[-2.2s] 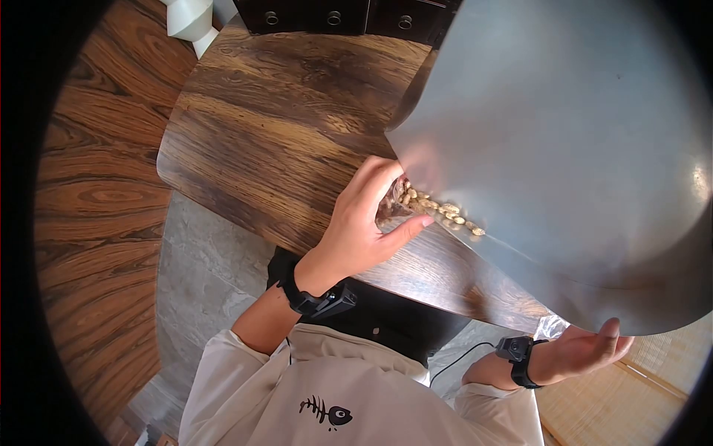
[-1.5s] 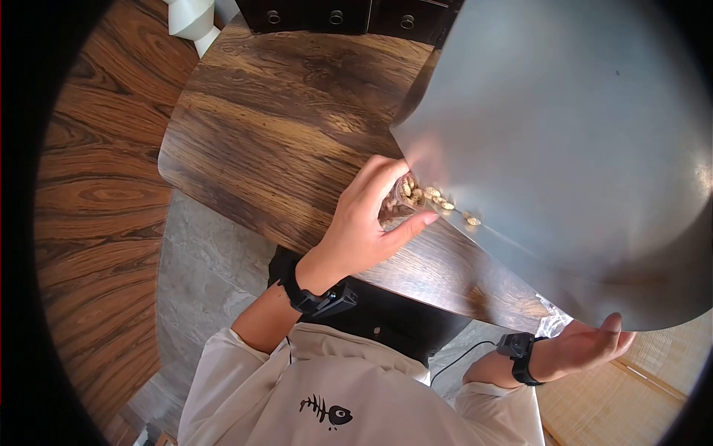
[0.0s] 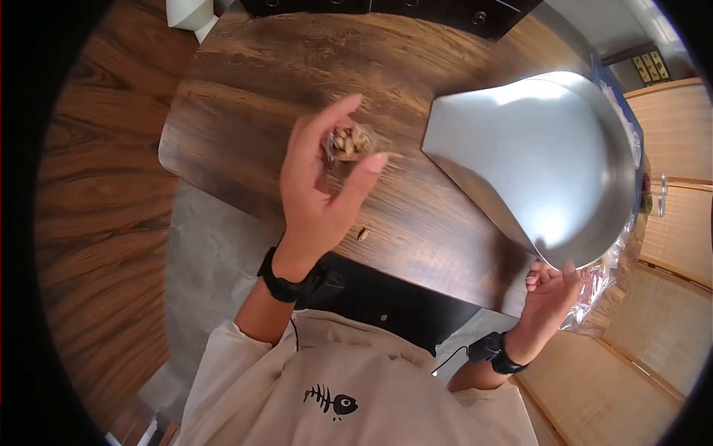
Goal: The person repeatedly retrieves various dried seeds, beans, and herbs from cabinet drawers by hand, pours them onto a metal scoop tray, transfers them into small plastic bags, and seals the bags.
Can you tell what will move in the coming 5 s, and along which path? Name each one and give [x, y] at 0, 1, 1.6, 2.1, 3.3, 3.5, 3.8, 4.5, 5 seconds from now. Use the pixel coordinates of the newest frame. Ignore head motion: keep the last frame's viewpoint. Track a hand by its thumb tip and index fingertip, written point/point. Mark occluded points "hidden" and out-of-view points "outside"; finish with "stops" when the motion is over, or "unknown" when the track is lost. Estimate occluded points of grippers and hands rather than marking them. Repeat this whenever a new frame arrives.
metal scoop tray: [543, 162] [500, 154] stops
small plastic bag of pale seeds: [349, 145] [359, 188] [369, 192] [403, 223] [437, 224] [436, 226] [438, 225] [426, 229] [422, 239]
single pale seed: [363, 234] [363, 234] [394, 235] hidden hidden hidden hidden hidden hidden
left hand: [385, 163]/[362, 105] [395, 188]/[386, 149] [393, 193]/[401, 156] [421, 234]/[452, 205] [427, 226]/[447, 210] [426, 230]/[448, 213] [424, 225]/[448, 212] [427, 225]/[431, 212] [427, 231]/[425, 224]
right hand: [578, 266]/[564, 258] [429, 272]/[433, 256] [400, 238]/[407, 231] [436, 230]/[444, 215] [459, 238]/[480, 230] [446, 236]/[467, 225] [449, 238]/[471, 224] [449, 240]/[464, 231] [442, 243]/[456, 238]

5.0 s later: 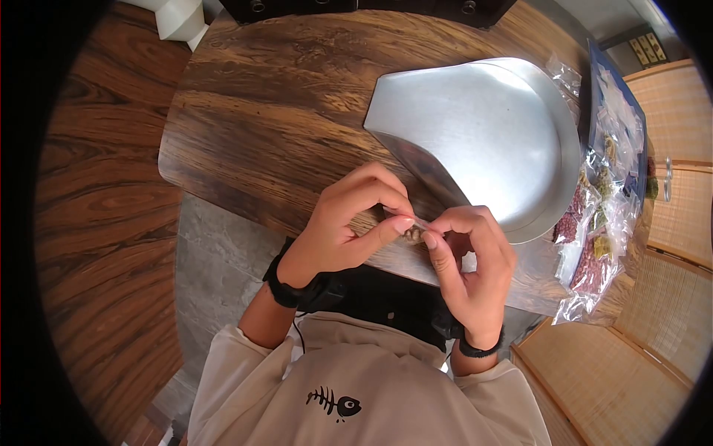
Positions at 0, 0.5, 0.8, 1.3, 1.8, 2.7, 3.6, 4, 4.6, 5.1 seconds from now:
small plastic bag of pale seeds: [412, 231] [406, 238] [410, 237] [406, 238] [410, 256] [414, 256] [584, 169] stops
small wooden drawer with black front: hidden hidden hidden hidden [255, 1] [255, 1] [255, 1] [255, 1] outside [250, 19]
left hand: [408, 222]/[406, 216] [408, 220]/[403, 212] [407, 219]/[405, 212] [410, 226]/[410, 219] [413, 240]/[413, 231] [409, 253]/[412, 243] [330, 74]/[326, 47] [311, 15]/outside [271, 25]/[258, 8] [247, 54]/[229, 70]
right hand: [425, 234]/[438, 228] [431, 231]/[438, 227] [432, 226]/[439, 225] [422, 231]/[433, 225] [440, 257]/[452, 256] [440, 266]/[451, 263] [544, 251]/[547, 247] [544, 247]/[545, 243] [541, 246]/[540, 245] [539, 247]/[538, 245]

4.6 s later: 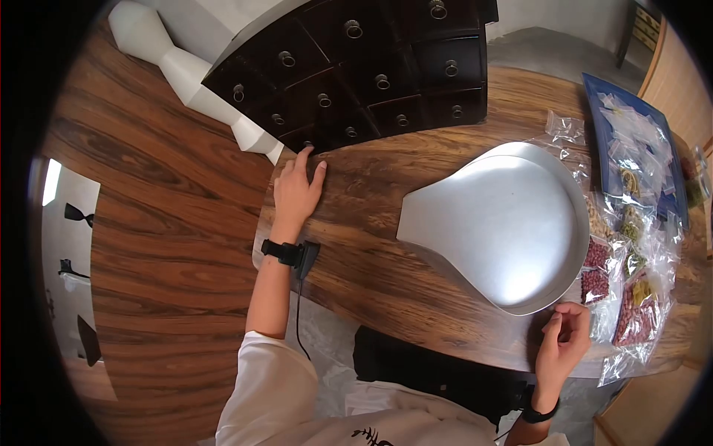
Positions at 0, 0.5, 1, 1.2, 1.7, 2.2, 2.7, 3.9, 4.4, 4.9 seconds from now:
small wooden drawer with black front: [305, 142] [304, 162] [309, 166] stops
left hand: [321, 163]/[310, 148] [306, 191]/[298, 201] [322, 136]/[311, 136] [329, 136]/[317, 145] [329, 143]/[318, 157] [319, 141]/[315, 159] [312, 134]/[305, 164] [292, 122]/[291, 152] [437, 140]/[413, 168] [487, 188]/[479, 204]

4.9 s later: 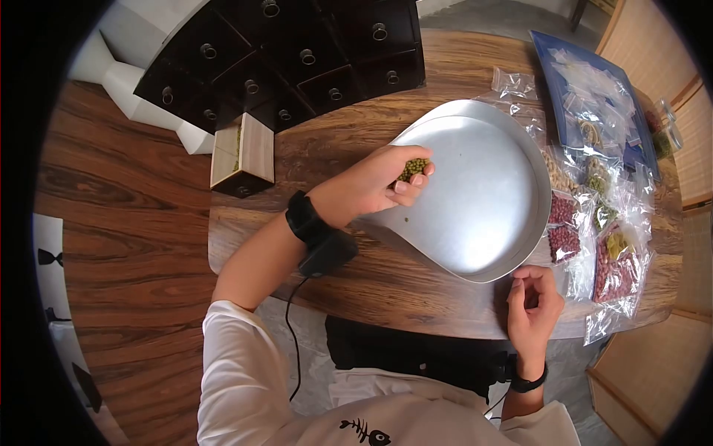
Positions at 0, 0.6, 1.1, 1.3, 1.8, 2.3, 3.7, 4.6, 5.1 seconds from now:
handful of green mung beans: [413, 169] [413, 181] [423, 191] [432, 190] stops
small clear zip bag: hidden hidden hidden hidden hidden [632, 236] [428, 316] [411, 324] [424, 328]
left hand: [430, 151]/[423, 169] [429, 149]/[446, 178] [431, 135]/[457, 182] [428, 125]/[463, 182] [416, 145]/[427, 190] [409, 290]/[400, 298] [439, 308]/[424, 301] [421, 314]/[411, 308] [423, 356]/[433, 305]
right hand: [519, 280]/[520, 274] [518, 281]/[520, 275] [519, 280]/[519, 275] [518, 280]/[520, 274] [530, 284]/[534, 276] [632, 248]/[647, 232] [444, 306]/[441, 300] [428, 331]/[429, 322] [436, 332]/[442, 323]

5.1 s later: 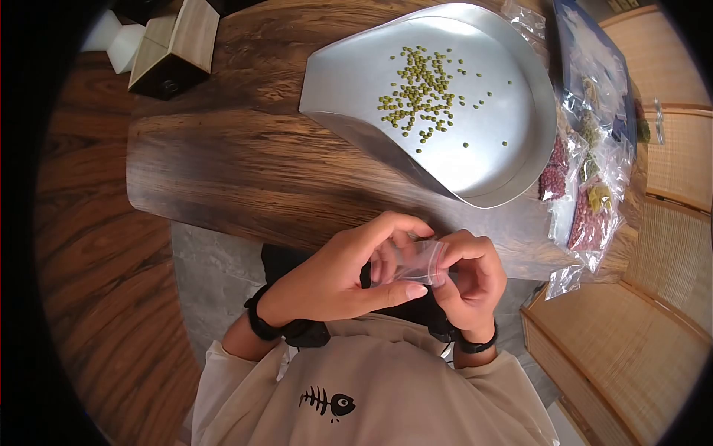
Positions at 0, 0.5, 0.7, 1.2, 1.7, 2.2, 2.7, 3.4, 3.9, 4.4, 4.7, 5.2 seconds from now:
metal scoop tray: [442, 100] [442, 100] [442, 100] [443, 102] [488, 106] [520, 134] [521, 135] [527, 129] [543, 131] [548, 128] [551, 129] [554, 125]
handful of green mung beans: [421, 91] [421, 91] [421, 91] [421, 91] [476, 95] [518, 151] [497, 206] [486, 204] [489, 210] [483, 207] [481, 207] [491, 206]
small clear zip bag: [414, 263] [416, 270] [411, 269] [371, 210] [346, 185] [349, 161] [349, 164] [339, 163] [352, 168] stops
left hand: [419, 302]/[420, 233] [426, 305]/[431, 242] [426, 299]/[433, 245] [399, 239]/[390, 179] [379, 198]/[358, 155] [380, 168]/[361, 133] [387, 176]/[363, 136] [384, 183]/[362, 142] [388, 186]/[367, 140] stops
right hand: [429, 269]/[440, 258] [416, 279]/[412, 265] [418, 281]/[413, 266] [507, 187]/[528, 168] [553, 212]/[574, 187] [579, 241]/[599, 220] [580, 247]/[606, 224] [589, 255]/[627, 230] [596, 267]/[639, 245] [599, 273]/[645, 258] [604, 275]/[647, 260] [607, 286]/[631, 256]

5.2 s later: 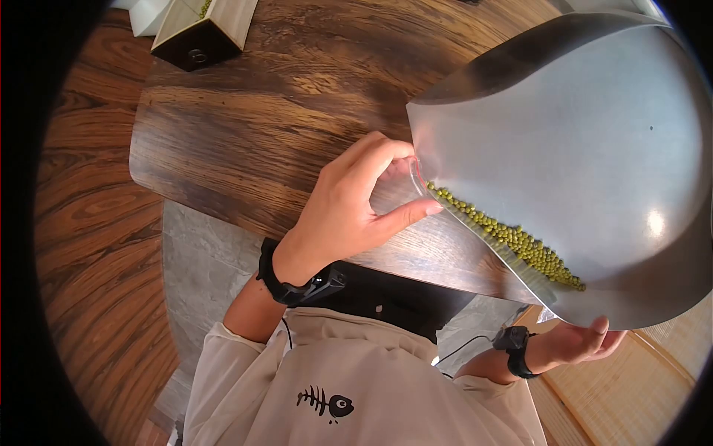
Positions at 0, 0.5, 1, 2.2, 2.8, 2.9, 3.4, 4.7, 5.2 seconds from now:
metal scoop tray: [579, 169] [576, 168] [611, 190] [580, 173] [569, 165] [563, 157] [487, 124] [461, 112] [461, 112]
handful of green mung beans: [516, 240] [493, 225] [519, 243] [393, 186] [389, 189] [386, 189] [381, 187] [390, 194] [400, 216]
small clear zip bag: [398, 184] [396, 183] [423, 197] [398, 184] [401, 185] [399, 185] [403, 188] [407, 193] [413, 221]
left hand: [430, 207]/[418, 157] [426, 204]/[416, 156] [453, 217]/[445, 168] [429, 207]/[417, 164] [432, 209]/[424, 163] [431, 208]/[423, 162] [431, 224]/[417, 164] [435, 230]/[428, 168] [429, 248]/[444, 198]
right hand: [603, 321]/[625, 296] [602, 327]/[620, 299] [615, 337]/[633, 311] [613, 341]/[632, 310] [607, 291]/[609, 260] [601, 281]/[601, 251] [549, 230]/[536, 225] [541, 215]/[524, 232] [429, 257]/[437, 232]

